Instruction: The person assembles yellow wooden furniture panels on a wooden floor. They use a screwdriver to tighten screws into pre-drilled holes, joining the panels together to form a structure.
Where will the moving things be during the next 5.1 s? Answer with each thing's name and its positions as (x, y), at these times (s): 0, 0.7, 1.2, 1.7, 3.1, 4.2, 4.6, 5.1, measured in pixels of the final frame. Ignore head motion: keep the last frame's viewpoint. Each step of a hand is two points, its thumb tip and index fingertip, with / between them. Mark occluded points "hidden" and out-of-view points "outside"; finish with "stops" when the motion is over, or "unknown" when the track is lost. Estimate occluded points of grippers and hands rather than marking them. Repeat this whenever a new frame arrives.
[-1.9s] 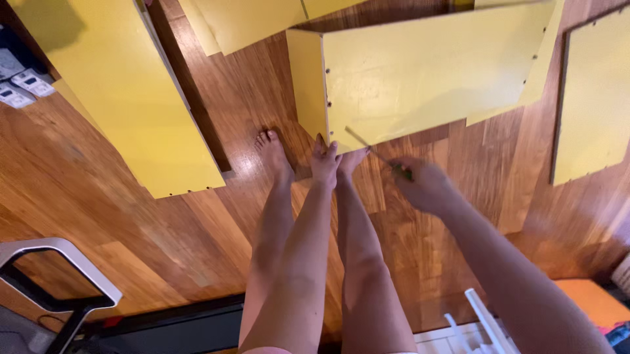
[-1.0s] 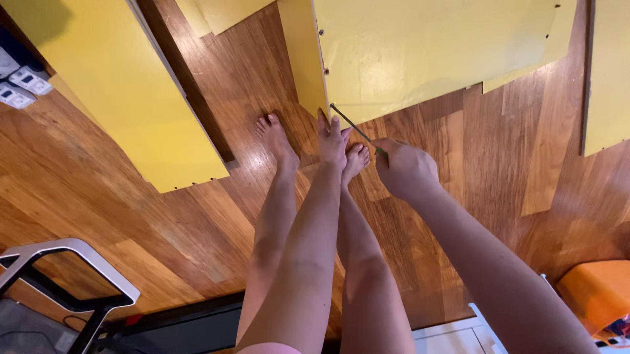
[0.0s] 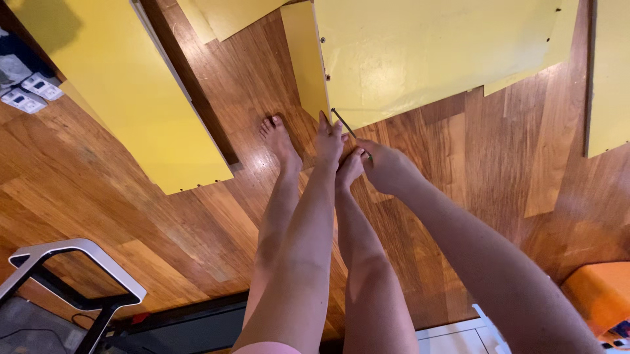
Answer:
green-handled screwdriver: (360, 145) (367, 138) (361, 132) (364, 149) (367, 152) (358, 140) (345, 127) (350, 141)
left hand: (339, 123)/(322, 114) (339, 119)/(320, 111) (339, 121)/(321, 113) (339, 120)/(320, 110) (342, 121)/(321, 110) (341, 126)/(326, 110) (346, 131)/(337, 110) (346, 133)/(341, 117)
right hand: (359, 151)/(353, 130) (380, 160)/(366, 136) (382, 152)/(362, 135) (359, 159)/(357, 141) (374, 168)/(369, 149) (359, 152)/(360, 137) (349, 141)/(349, 131) (358, 149)/(359, 132)

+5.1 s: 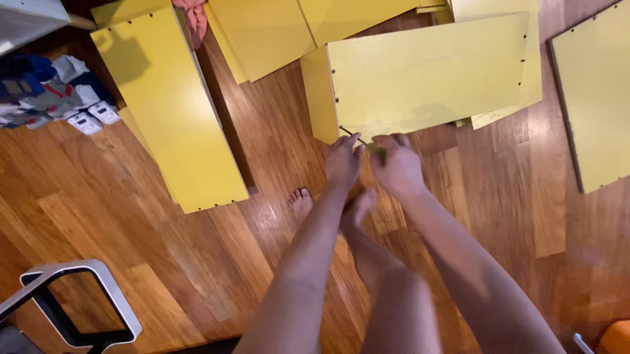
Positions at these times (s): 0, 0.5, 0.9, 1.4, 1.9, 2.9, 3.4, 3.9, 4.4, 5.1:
green-handled screwdriver: (368, 146) (372, 139) (379, 134) (378, 132) (378, 128) (416, 111) (487, 136) outside outside outside
left hand: (362, 147)/(358, 133) (361, 140)/(363, 134) (357, 129)/(359, 122) (359, 131)/(359, 124) (366, 131)/(369, 128) (386, 105)/(391, 100) (464, 164)/(481, 108) outside outside outside
right hand: (376, 152)/(377, 138) (395, 127)/(391, 140) (415, 127)/(405, 145) (411, 117)/(405, 138) (400, 120)/(395, 125) (452, 126)/(448, 125) (501, 135)/(502, 126) unknown

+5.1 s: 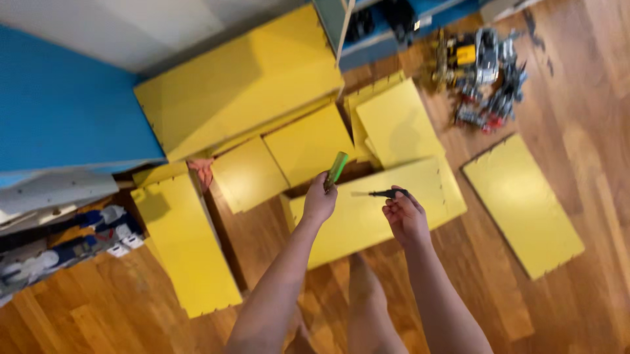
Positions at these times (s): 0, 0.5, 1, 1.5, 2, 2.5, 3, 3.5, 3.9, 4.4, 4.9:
green-handled screwdriver: (334, 174) (349, 256) (356, 242) hidden hidden hidden hidden hidden hidden hidden hidden
small black screwdriver: (386, 194) (355, 283) (355, 254) (356, 250) (301, 243) (296, 246) (294, 248) (288, 246) (298, 237) (300, 237) (304, 241)
left hand: (335, 183)/(330, 171) (342, 260)/(351, 248) (325, 267)/(324, 263) (309, 262)/(306, 262) (301, 245)/(291, 234) (301, 244)/(291, 232) (299, 248)/(289, 233) (297, 243)/(296, 238) (303, 240)/(300, 237) (304, 247)/(285, 220) (306, 248)/(288, 232)
right hand: (399, 193)/(395, 188) (365, 258)/(360, 257) (360, 243)/(356, 244) (370, 240)/(364, 241) (315, 229)/(312, 241) (305, 235)/(305, 246) (302, 238)/(304, 249) (285, 237)/(291, 242) (292, 241)/(308, 235) (303, 239)/(311, 238) (305, 242)/(316, 242)

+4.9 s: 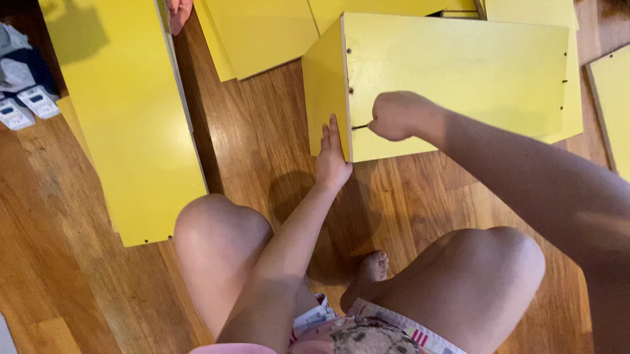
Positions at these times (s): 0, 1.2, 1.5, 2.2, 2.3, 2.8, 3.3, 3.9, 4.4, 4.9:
small black screwdriver: (368, 126) (354, 124) (363, 121) (355, 121) (356, 120) (363, 121) (363, 122) (362, 125) (356, 125) (365, 128)
left hand: (350, 151)/(328, 115) (348, 149)/(327, 111) (352, 149)/(330, 111) (351, 147)/(329, 110) (350, 146)/(329, 111) (351, 148)/(330, 108) (353, 144)/(328, 105) (357, 142)/(336, 105) (356, 148)/(340, 109) (357, 146)/(339, 110)
right hand: (373, 126)/(391, 131) (368, 130)/(379, 134) (369, 120)/(386, 122) (376, 136)/(378, 136) (375, 135)/(377, 134) (365, 122)/(379, 125) (360, 144)/(364, 138) (368, 126)/(361, 129) (376, 137)/(366, 132) (371, 131)/(366, 141)

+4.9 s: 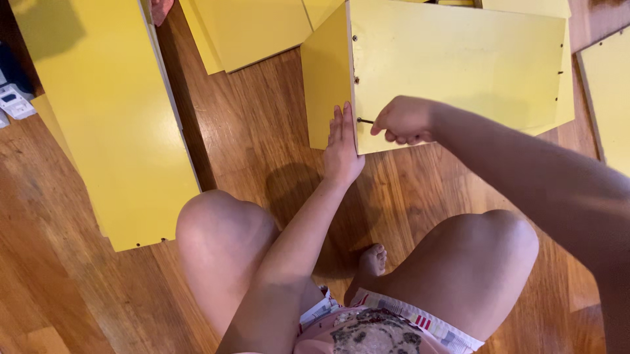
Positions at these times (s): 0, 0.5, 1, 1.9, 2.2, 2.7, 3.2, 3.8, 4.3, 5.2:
small black screwdriver: (373, 122) (364, 123) (366, 121) (364, 117) (371, 112) (380, 106) (374, 105) (368, 114) stops
left hand: (363, 140)/(344, 104) (365, 146)/(344, 106) (363, 142)/(342, 106) (361, 141)/(344, 105) (360, 139)/(339, 104) (357, 124)/(335, 95) (361, 125)/(336, 96) (361, 138)/(337, 102) (358, 139)/(334, 104) (363, 139)/(337, 107)
right hand: (380, 125)/(374, 135) (383, 143)/(384, 135) (372, 120)/(369, 125) (363, 106)/(368, 110) (370, 80)/(373, 107) (381, 105)/(377, 106) (383, 105)/(389, 107) (387, 127)/(388, 126) (378, 124)/(389, 129) (377, 114)/(386, 117)

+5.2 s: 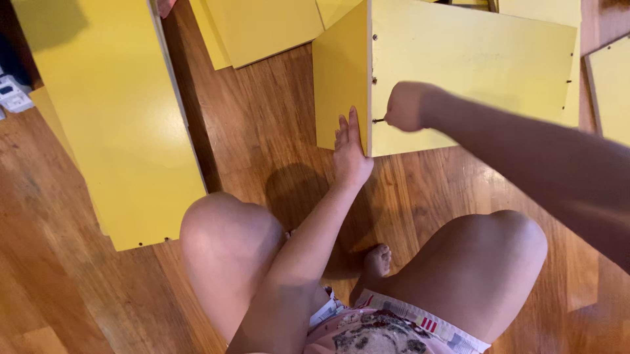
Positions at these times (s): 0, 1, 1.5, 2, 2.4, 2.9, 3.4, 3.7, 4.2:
small black screwdriver: (385, 119) (390, 123) (393, 116) (386, 119) (384, 116) (420, 183) (382, 151) (391, 155) (391, 155)
left hand: (375, 143)/(349, 110) (367, 144)/(347, 107) (367, 141)/(348, 102) (374, 143)/(347, 110) (374, 140)/(347, 107) (360, 147)/(341, 113) (345, 173)/(335, 163) (347, 174)/(341, 164) (388, 166)/(391, 149)
right hand: (391, 119)/(400, 122) (398, 123)/(392, 130) (397, 116)/(402, 119) (396, 131)/(407, 133) (407, 133)/(408, 131) (416, 190)/(414, 180) (377, 158)/(375, 145) (386, 141)/(388, 138) (407, 142)/(415, 140)

